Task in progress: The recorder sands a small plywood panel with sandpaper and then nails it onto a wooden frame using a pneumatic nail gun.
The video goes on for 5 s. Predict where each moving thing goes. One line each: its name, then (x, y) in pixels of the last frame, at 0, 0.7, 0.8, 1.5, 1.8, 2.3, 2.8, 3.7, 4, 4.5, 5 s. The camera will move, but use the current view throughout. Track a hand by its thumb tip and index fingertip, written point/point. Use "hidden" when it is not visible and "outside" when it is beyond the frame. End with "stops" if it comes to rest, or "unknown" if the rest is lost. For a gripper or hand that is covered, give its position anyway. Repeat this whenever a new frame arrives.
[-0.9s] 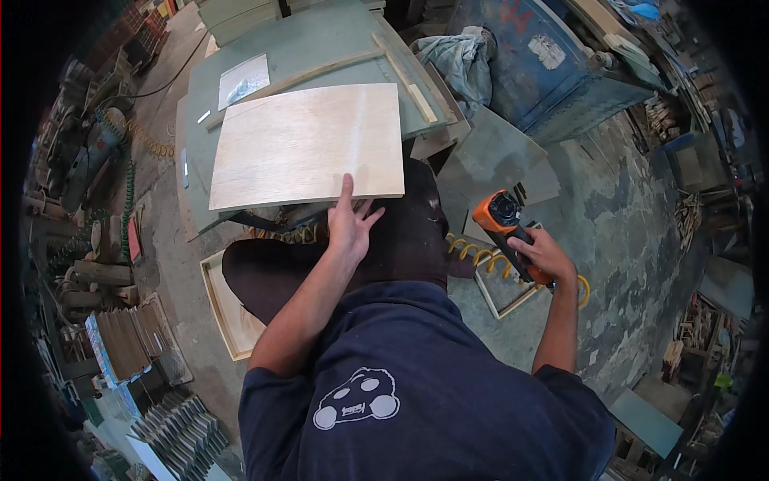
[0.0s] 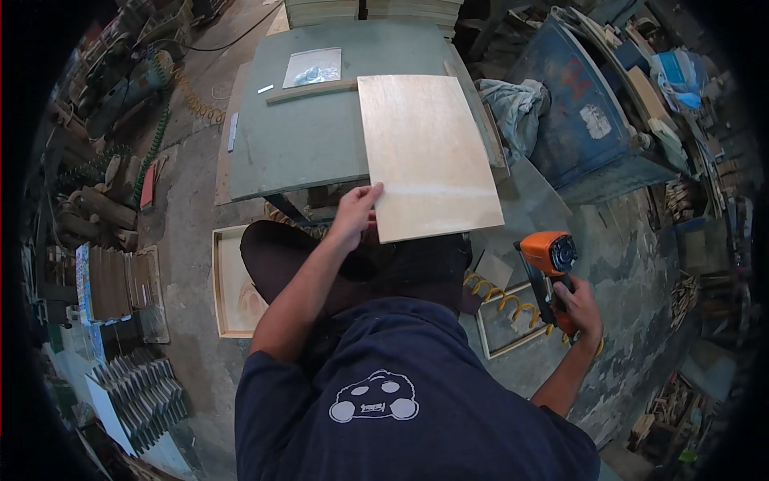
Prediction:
wooden frame with plywood panel: (428, 156) (424, 148) (422, 147) (421, 143) (419, 143) (416, 146) (421, 150) (426, 153) stops
orange pneumatic nail gun: (550, 274) (447, 214) (436, 214) (415, 211) (415, 211) (403, 215) (480, 199) (486, 204) (485, 203) (481, 205) (503, 200)
left hand: (379, 183)/(381, 191) (387, 214)/(393, 219) (388, 214)/(394, 219) (390, 214)/(397, 217) (388, 215)/(397, 217) (384, 212)/(394, 216) (394, 215)/(399, 223) (434, 220)/(447, 226) (434, 220)/(449, 227) (433, 222)/(449, 227) (433, 223)/(439, 225)
right hand: (553, 283)/(552, 286) (458, 231)/(473, 233) (444, 226)/(463, 229) (408, 219)/(446, 214) (412, 219)/(446, 213) (406, 237)/(441, 212) (481, 213)/(505, 211) (490, 218)/(510, 213) (488, 218)/(511, 212) (486, 223)/(511, 214) (508, 215)/(528, 212)

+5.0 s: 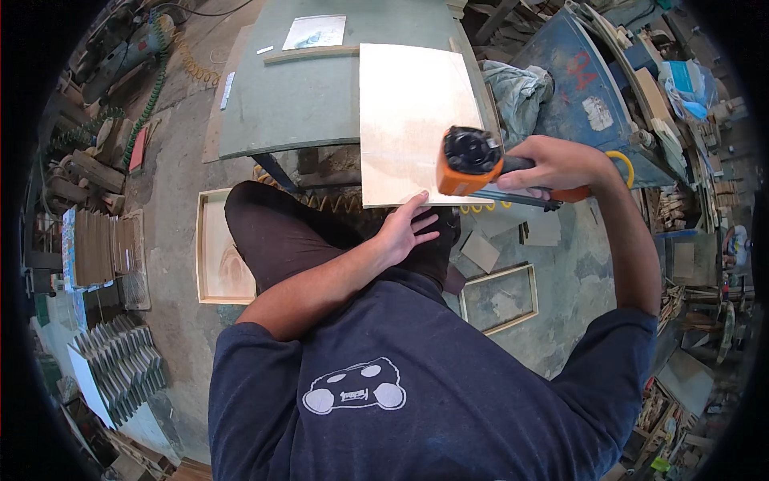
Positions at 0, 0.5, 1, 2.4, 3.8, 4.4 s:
wooden frame with plywood panel: (421, 124) (366, 132) (305, 115) (200, 251) (236, 245) (236, 242)
orange pneumatic nail gun: (495, 172) (528, 179) (505, 218) (496, 180) (500, 158) (466, 89)
left hand: (420, 195)/(426, 198) (328, 177)/(342, 172) (241, 178)/(230, 147) (200, 299)/(201, 299) (245, 299)/(243, 300) (243, 306)/(243, 313)
right hand: (499, 187)/(520, 188) (536, 199)/(527, 178) (505, 230)/(503, 218) (499, 189)/(498, 182) (506, 161)/(508, 158) (468, 115)/(472, 73)

